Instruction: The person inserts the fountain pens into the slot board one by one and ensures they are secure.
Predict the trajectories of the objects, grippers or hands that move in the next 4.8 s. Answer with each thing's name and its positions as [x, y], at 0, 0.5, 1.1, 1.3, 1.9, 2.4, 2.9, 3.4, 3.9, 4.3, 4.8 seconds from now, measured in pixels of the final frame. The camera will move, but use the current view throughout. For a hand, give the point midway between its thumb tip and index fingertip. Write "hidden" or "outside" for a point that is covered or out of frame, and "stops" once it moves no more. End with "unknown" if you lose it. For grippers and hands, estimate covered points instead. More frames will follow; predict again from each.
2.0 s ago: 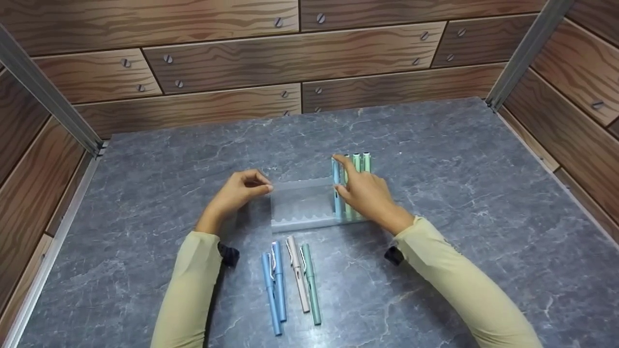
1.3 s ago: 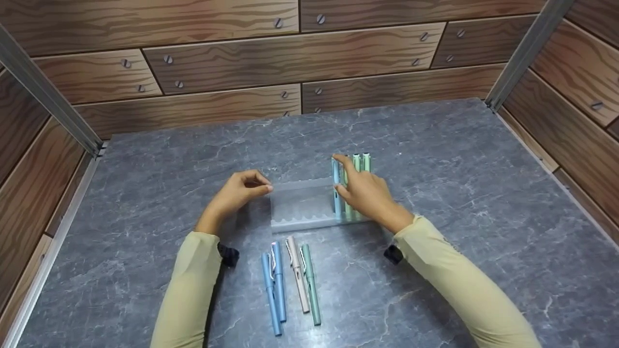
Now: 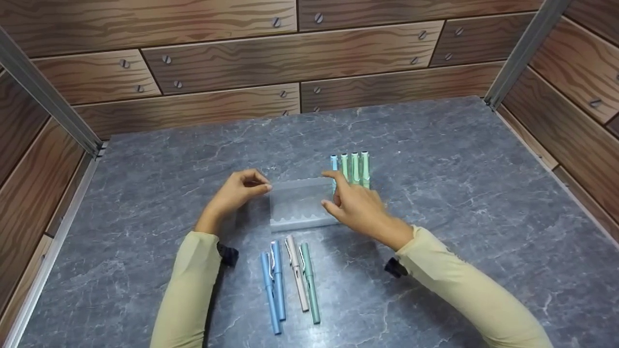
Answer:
right hand: [331, 192] [328, 205] [318, 235] [314, 242] [308, 251] [305, 253] [305, 255] [307, 257] [307, 258] [309, 258] [312, 256]

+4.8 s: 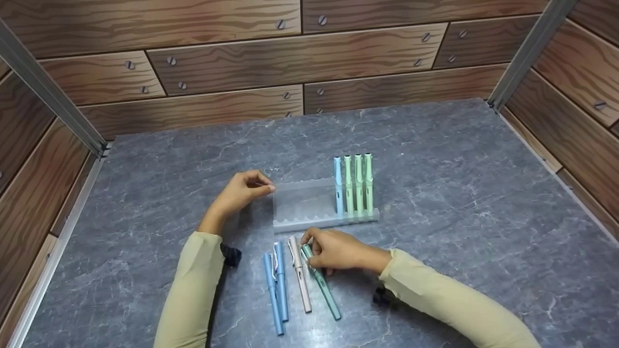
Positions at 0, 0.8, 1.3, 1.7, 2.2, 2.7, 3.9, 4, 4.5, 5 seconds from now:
dark green fountain pen: [321, 282] [325, 279] [324, 279] [324, 278] [322, 268] [322, 257] [330, 243] [330, 241] [330, 235] [334, 228]
right hand: [315, 257] [318, 254] [318, 252] [318, 250] [317, 241] [319, 231] [327, 216] [328, 215] [328, 209] [332, 201]

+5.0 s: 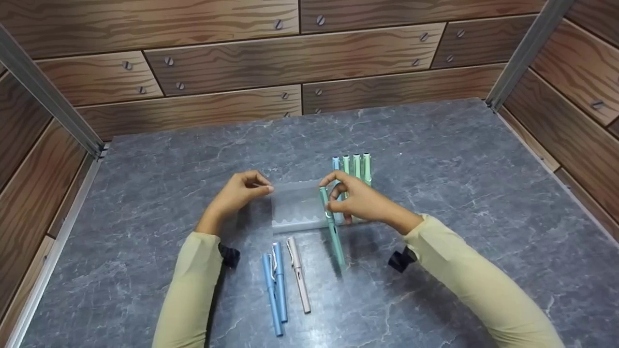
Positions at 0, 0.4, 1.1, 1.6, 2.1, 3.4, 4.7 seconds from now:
dark green fountain pen: [333, 228] [333, 222] [330, 213] [330, 203] [330, 193] stops
right hand: [331, 201] [333, 195] [332, 188] [333, 179] [334, 172] [334, 169] [335, 175]

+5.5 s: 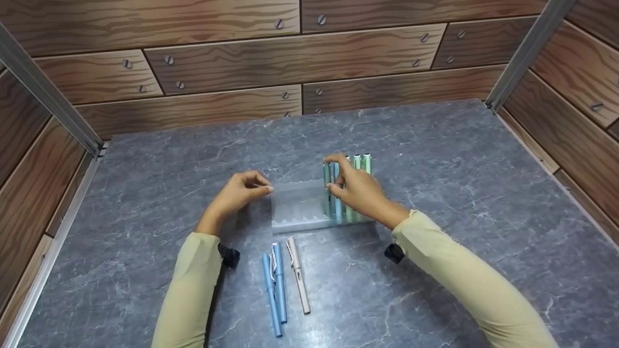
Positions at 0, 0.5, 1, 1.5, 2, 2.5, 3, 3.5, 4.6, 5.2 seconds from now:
right hand: [333, 177] [332, 176] [333, 176] [336, 173] [329, 185] [320, 203] [310, 226] [307, 243] [301, 252] [299, 254]

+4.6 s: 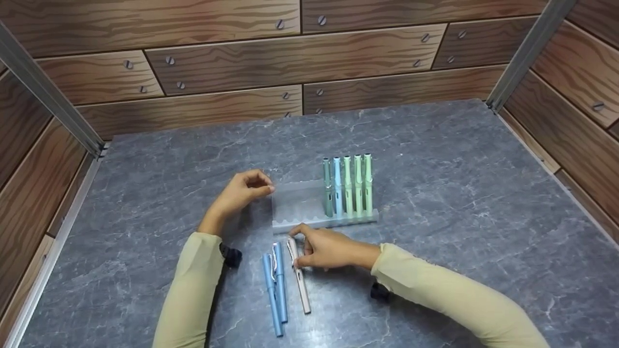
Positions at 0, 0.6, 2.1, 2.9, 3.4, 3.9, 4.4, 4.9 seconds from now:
pale pink fountain pen: [300, 276] [300, 275] [308, 273] [309, 267] [307, 255] [311, 234] [314, 213] [317, 197]
right hand: [301, 252] [299, 254] [303, 257] [306, 247] [305, 235] [311, 214] [317, 194] [324, 179]

